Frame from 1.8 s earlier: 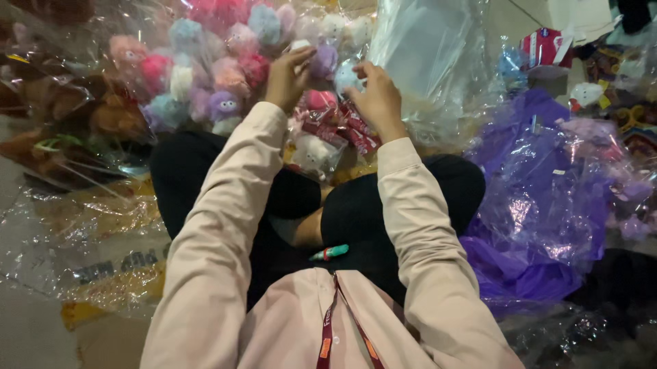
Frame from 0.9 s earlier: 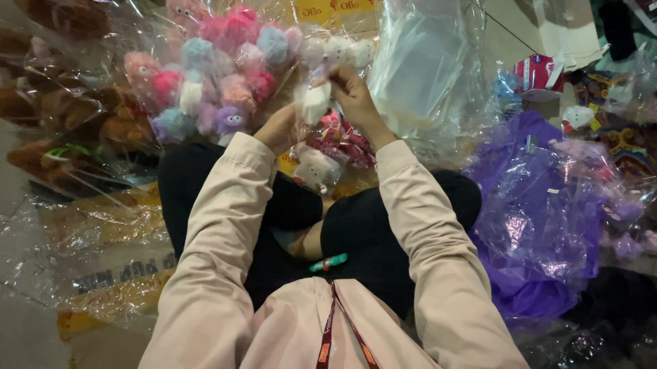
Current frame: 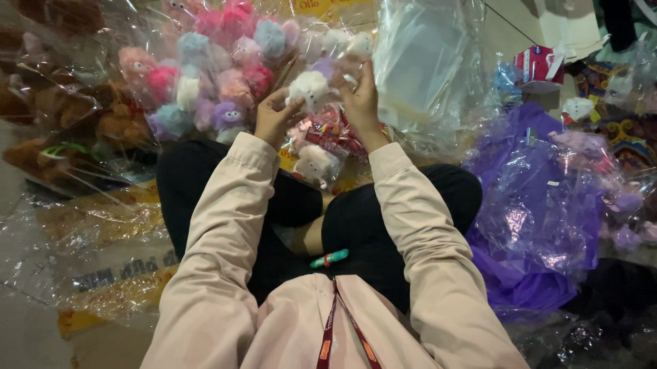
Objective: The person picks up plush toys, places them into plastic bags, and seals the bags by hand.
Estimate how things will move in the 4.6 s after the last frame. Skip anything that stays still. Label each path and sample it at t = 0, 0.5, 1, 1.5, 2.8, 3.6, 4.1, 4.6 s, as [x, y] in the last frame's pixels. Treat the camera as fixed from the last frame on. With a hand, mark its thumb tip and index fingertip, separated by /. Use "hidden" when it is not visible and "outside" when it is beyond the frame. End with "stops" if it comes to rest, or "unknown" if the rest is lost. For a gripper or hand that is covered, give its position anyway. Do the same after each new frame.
white plush toy: [308, 89] [305, 97] [306, 113] [310, 113] [333, 84] [318, 89] [318, 84] [321, 84]
small clear plastic bag: [320, 84] [322, 95] [319, 114] [321, 116] [325, 88] stops
left hand: [302, 100]/[300, 93] [293, 92]/[288, 97] [299, 99]/[297, 102] [298, 98]/[295, 100] [323, 120]/[316, 101] [322, 113]/[306, 98] [313, 108]/[302, 97] [311, 106]/[304, 98]
right hand: [333, 71]/[346, 55] [355, 79]/[335, 77] [319, 131]/[313, 119] [315, 143]/[304, 125] [339, 102]/[346, 86] [322, 111]/[329, 91] [324, 113]/[328, 79] [329, 105]/[334, 76]

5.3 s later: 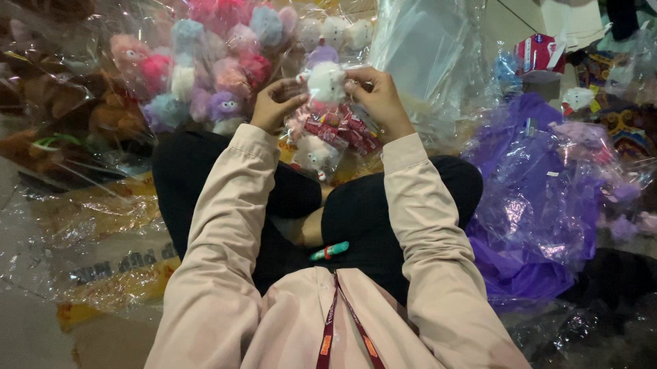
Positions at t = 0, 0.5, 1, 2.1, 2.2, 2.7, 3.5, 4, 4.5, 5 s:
white plush toy: [325, 82] [317, 99] [316, 99] [310, 93] [310, 91] [314, 94] [310, 96] [295, 84] [311, 89] [308, 109]
small clear plastic bag: [324, 86] [323, 99] [324, 97] [319, 92] [317, 90] [318, 93] [317, 93] [304, 87] [311, 86] [309, 99]
left hand: [307, 101]/[301, 82] [316, 102]/[306, 91] [323, 105]/[313, 92] [318, 96]/[306, 90] [315, 96]/[304, 90] [319, 101]/[307, 93] [322, 101]/[309, 92] [299, 84]/[291, 79] [286, 74]/[282, 60] [298, 80]/[306, 78]
right hand: [345, 84]/[341, 72] [332, 102]/[330, 85] [329, 103]/[327, 83] [328, 106]/[327, 79] [327, 104]/[327, 76] [331, 100]/[327, 77] [323, 101]/[327, 79] [316, 86]/[323, 82] [327, 80]/[338, 76] [315, 90]/[322, 82]

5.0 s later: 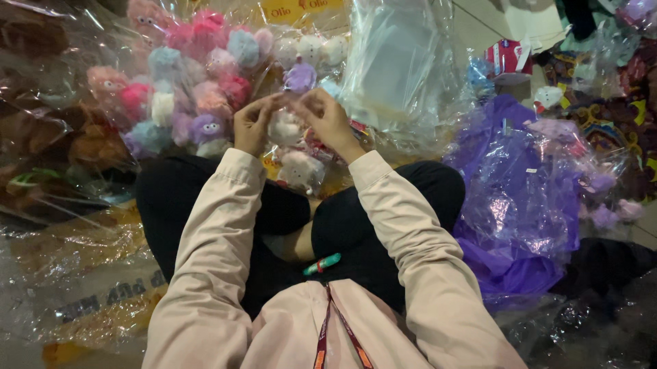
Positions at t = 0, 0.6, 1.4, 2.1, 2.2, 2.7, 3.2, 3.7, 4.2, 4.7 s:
white plush toy: [285, 127] [286, 127] [286, 129] [287, 135] [286, 136] [284, 138] [285, 136] [284, 125] [281, 127] [271, 120]
left hand: [274, 100]/[281, 98] [268, 98]/[278, 93] [265, 97]/[271, 94] [265, 100]/[269, 91] [261, 100]/[267, 95] [262, 102]/[274, 102] [273, 107]/[266, 85] [262, 99]/[269, 92] stops
right hand: [291, 108]/[298, 100] [301, 96]/[303, 96] [304, 92]/[300, 90] [308, 95]/[296, 84] [309, 99]/[295, 92] [301, 113]/[293, 103] [300, 107]/[296, 93] [314, 103]/[296, 94] [292, 111]/[289, 96] [318, 96]/[320, 91]

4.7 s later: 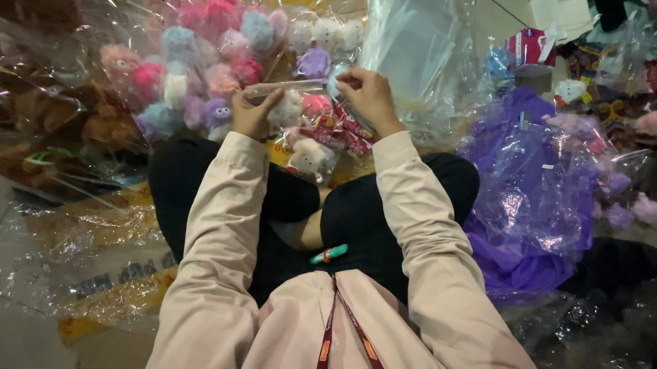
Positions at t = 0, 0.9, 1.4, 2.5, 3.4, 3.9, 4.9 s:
white plush toy: [285, 109] [271, 116] [276, 115] [271, 116] [283, 122] [306, 139] [305, 136]
small clear plastic bag: [288, 103] [272, 108] [276, 108] [271, 109] [281, 116] [306, 134] [306, 132]
red header card: hidden hidden hidden hidden [348, 100] [324, 105] [314, 101]
left hand: [287, 88]/[282, 83] [266, 96]/[264, 92] [276, 93]/[272, 87] [270, 95]/[265, 91] [278, 102]/[275, 97] [311, 118]/[307, 113] [301, 116]/[300, 115]
right hand: [333, 85]/[336, 79] [394, 70]/[400, 56] [367, 113]/[365, 113] [354, 112]/[355, 107] [354, 107]/[356, 102] [334, 109]/[331, 98] [309, 115]/[315, 105]

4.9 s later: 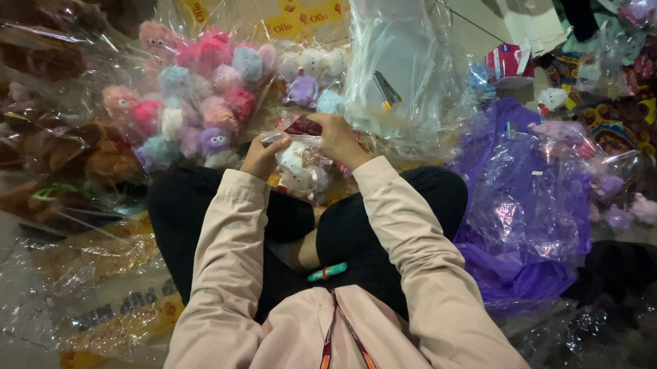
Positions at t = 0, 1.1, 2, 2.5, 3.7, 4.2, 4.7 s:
left hand: [290, 141]/[290, 140] [292, 137]/[290, 135] [295, 140]/[295, 137] [293, 139]/[292, 136] [304, 136]/[295, 132] [300, 136]/[292, 132] [287, 131]/[282, 127]
right hand: [297, 139]/[303, 129] [298, 120]/[302, 119] [293, 125]/[295, 117] [301, 119]/[305, 114] [292, 135]/[295, 124] [296, 132]/[293, 115] [296, 128]/[297, 113]

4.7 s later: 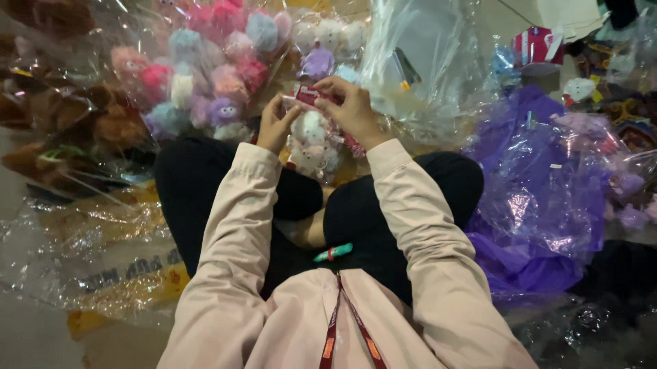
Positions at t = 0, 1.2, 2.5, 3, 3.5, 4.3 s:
white plush toy: [309, 127] [309, 132] [310, 136] [309, 139] [311, 147] [322, 148]
small clear plastic bag: [309, 122] [308, 126] [309, 130] [309, 133] [310, 142] [320, 144]
red header card: [311, 96] [300, 104] [307, 109] [306, 108] [303, 116] [307, 118]
black and yellow stapler: [407, 69] [407, 69] [337, 88] [328, 96] stops
left hand: [300, 106]/[296, 102] [309, 111]/[302, 105] [310, 111]/[302, 103] [308, 111]/[302, 102] [325, 127]/[315, 119] [323, 120]/[316, 113]
right hand: [311, 103]/[313, 87] [315, 109]/[310, 97] [328, 110]/[335, 89] [310, 111]/[319, 98] [309, 111]/[319, 106] [307, 109]/[322, 106]

